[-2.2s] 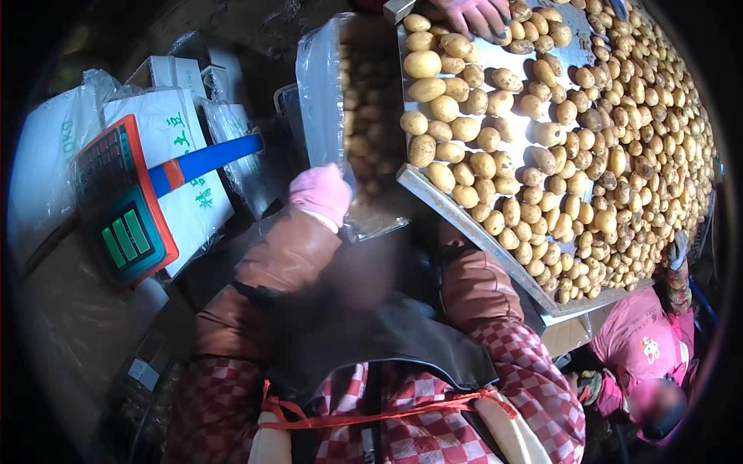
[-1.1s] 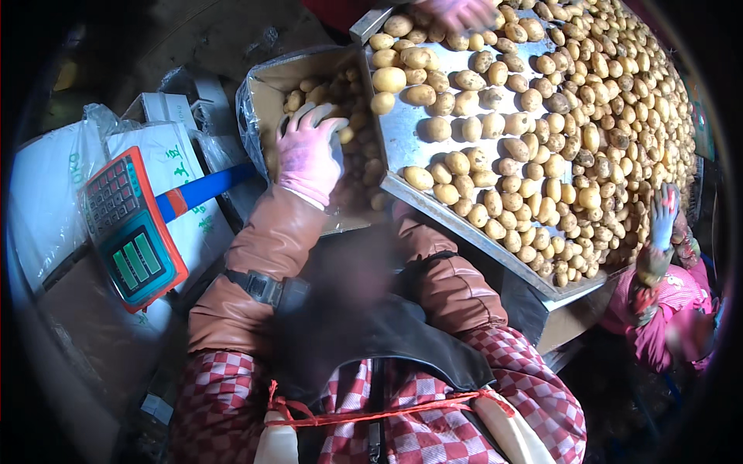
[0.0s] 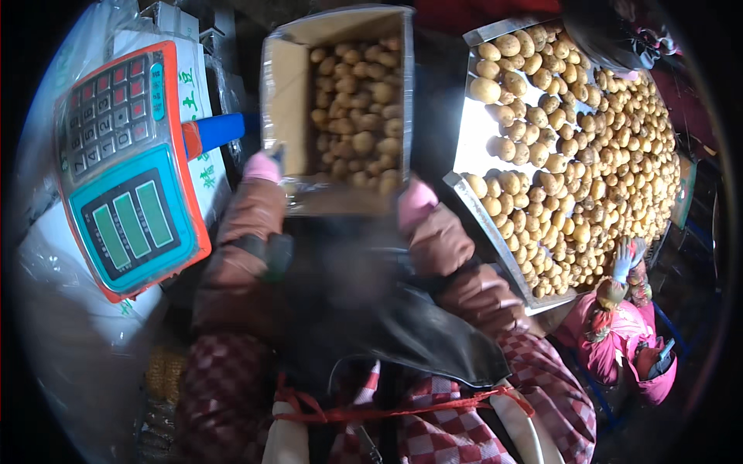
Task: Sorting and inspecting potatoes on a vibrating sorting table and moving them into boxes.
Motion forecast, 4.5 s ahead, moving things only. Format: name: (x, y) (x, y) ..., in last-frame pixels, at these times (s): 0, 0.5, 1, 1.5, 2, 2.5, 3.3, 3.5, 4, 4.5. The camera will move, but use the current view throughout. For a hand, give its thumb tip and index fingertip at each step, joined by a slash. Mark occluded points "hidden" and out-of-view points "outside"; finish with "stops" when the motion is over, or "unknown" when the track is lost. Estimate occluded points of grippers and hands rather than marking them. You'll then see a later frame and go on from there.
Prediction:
plastic-lined cardboard box of potatoes: (339, 114) (345, 117) (381, 122) (372, 113) (388, 108) (364, 110) (359, 109) (362, 110) (358, 94) (389, 45)
left hand: (282, 149)/(274, 159) (296, 146)/(286, 147) (336, 150)/(323, 150) (372, 154)/(377, 124) (362, 95)/(358, 78) (342, 188)/(348, 173) (308, 134)/(293, 134) (310, 133)/(294, 131) (312, 121)/(293, 114) (499, 104)/(510, 77)
right hand: (404, 184)/(404, 186) (415, 176)/(415, 178) (431, 186)/(430, 189) (439, 205)/(439, 203) (436, 217)/(441, 209) (420, 191)/(418, 196) (417, 188)/(415, 192) (418, 194)/(416, 197) (422, 199)/(420, 202) (462, 248)/(460, 236)

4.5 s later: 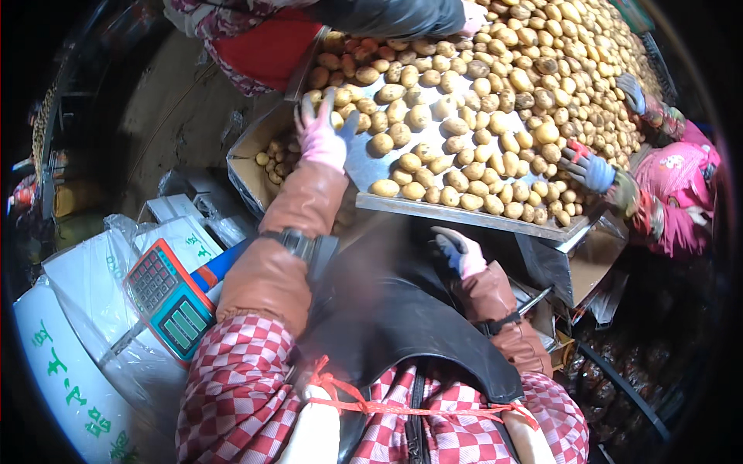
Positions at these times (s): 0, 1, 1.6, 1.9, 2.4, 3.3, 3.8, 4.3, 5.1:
left hand: (354, 120)/(340, 98) (324, 112)/(308, 99) (345, 104)/(326, 78) (353, 98)/(328, 81) (328, 89)/(311, 81) (376, 104)/(348, 76) (377, 98)/(354, 75) (357, 96)/(344, 71) (396, 58)/(367, 41)
right hand: (440, 239)/(436, 230) (490, 196)/(497, 175) (498, 202)/(499, 180) (509, 208)/(506, 188) (524, 212)/(523, 191) (525, 206)/(522, 184) stops

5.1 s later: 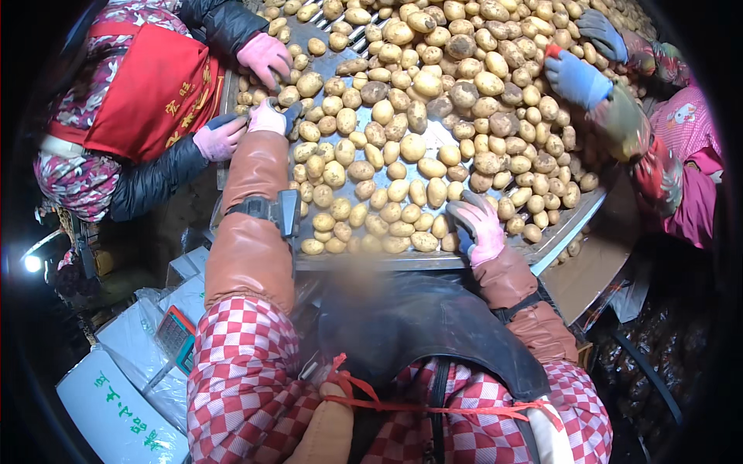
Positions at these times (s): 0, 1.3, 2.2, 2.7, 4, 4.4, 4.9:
handful of yellow potatoes: hidden hidden hidden hidden (456, 179) (483, 198) (451, 208)
left hand: (299, 108)/(271, 101) (301, 137)/(297, 120) (379, 188)/(402, 173) (398, 206)/(407, 183) (365, 215)/(371, 202) (390, 215)/(394, 199) (395, 211)/(397, 194)
right hand: (464, 227)/(452, 207) (462, 227)/(449, 206) (465, 218)/(459, 202) (511, 220)/(515, 207) (445, 207)/(443, 196) (478, 182)/(467, 171) (456, 179)/(436, 182)

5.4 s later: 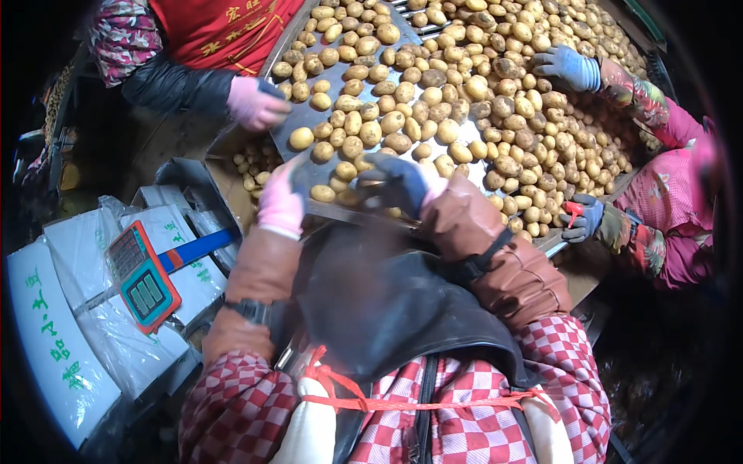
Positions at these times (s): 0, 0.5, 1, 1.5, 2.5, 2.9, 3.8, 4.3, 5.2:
handful of yellow potatoes: hidden hidden hidden hidden hidden (509, 196) (504, 217) (441, 169) (440, 188)
left hand: (295, 180)/(300, 157) (329, 148)/(337, 124) (312, 149)/(324, 126) (339, 122)/(337, 106) (349, 189)/(344, 169) (359, 180)/(351, 165) (478, 171)/(484, 144) (448, 174)/(444, 183) (446, 194)/(450, 190)
right hand: (384, 164)/(365, 164) (485, 199)/(473, 190) (510, 199)/(510, 189) (513, 215)/(514, 205) (507, 217)/(511, 201) (498, 200)/(498, 186) (519, 209)/(507, 199) (462, 183)/(471, 157) (524, 221)/(531, 204)

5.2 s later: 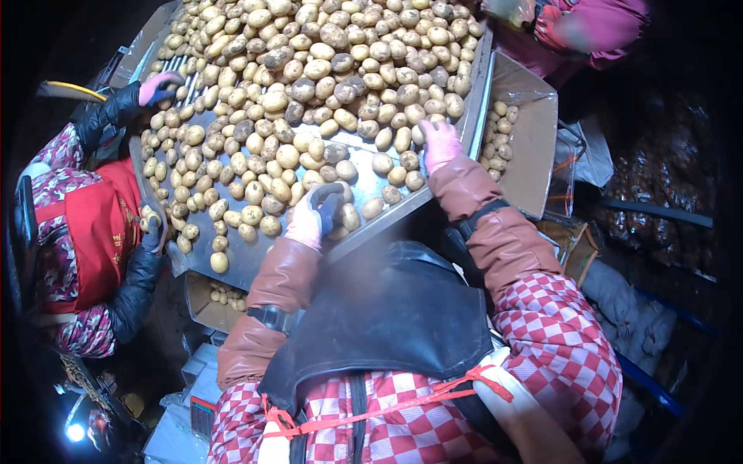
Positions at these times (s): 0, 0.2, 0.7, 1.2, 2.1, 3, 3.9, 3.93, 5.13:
handful of yellow potatoes: (331, 200) (331, 197) (333, 191) (336, 183) hidden hidden hidden hidden hidden
handful of yellow potatoes: hidden hidden hidden hidden hidden (341, 186) (355, 166) (353, 161) (282, 194)
left hand: (339, 199)/(341, 191) (330, 188)/(333, 175) (331, 128)/(330, 116) (332, 176)/(343, 155) (299, 196)/(295, 175) (286, 149)/(278, 146) (241, 119)/(234, 112) (244, 122)/(237, 114) (244, 180)/(284, 153)
right hand: (430, 143)/(421, 123) (402, 143)/(396, 125) (382, 139)/(382, 127) (346, 160)/(342, 151) (351, 170)/(348, 154) (322, 168)/(312, 162) (347, 147)/(330, 142) (347, 139)/(334, 133) (306, 44)/(285, 27)

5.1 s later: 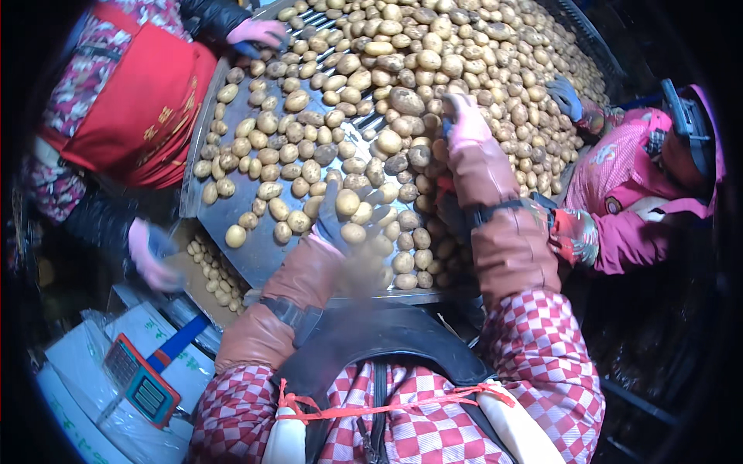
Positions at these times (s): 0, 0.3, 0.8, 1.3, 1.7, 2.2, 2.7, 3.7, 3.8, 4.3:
handful of yellow potatoes: (351, 216) (349, 218) (232, 280) hidden hidden hidden hidden hidden hidden hidden
oval yellow potato: hidden hidden hidden hidden hidden hidden hidden (463, 186) (462, 184) (504, 274)
left hand: (330, 182)/(372, 186) (333, 194)/(355, 184) (221, 276)/(226, 256) (295, 187)/(295, 163) (302, 182)/(298, 161) (202, 251)/(191, 241) (343, 190)/(339, 186) (394, 243)/(384, 238) (391, 245)/(383, 237) (376, 240)/(376, 233)
right hand: (448, 122)/(445, 97) (360, 212)/(358, 181) (343, 255)/(336, 225) (399, 239)/(398, 222) (403, 241)/(401, 226) (425, 232)/(421, 220) (447, 244)/(446, 233) (471, 195)/(471, 179) (462, 192)/(466, 176) (511, 276)/(509, 263)

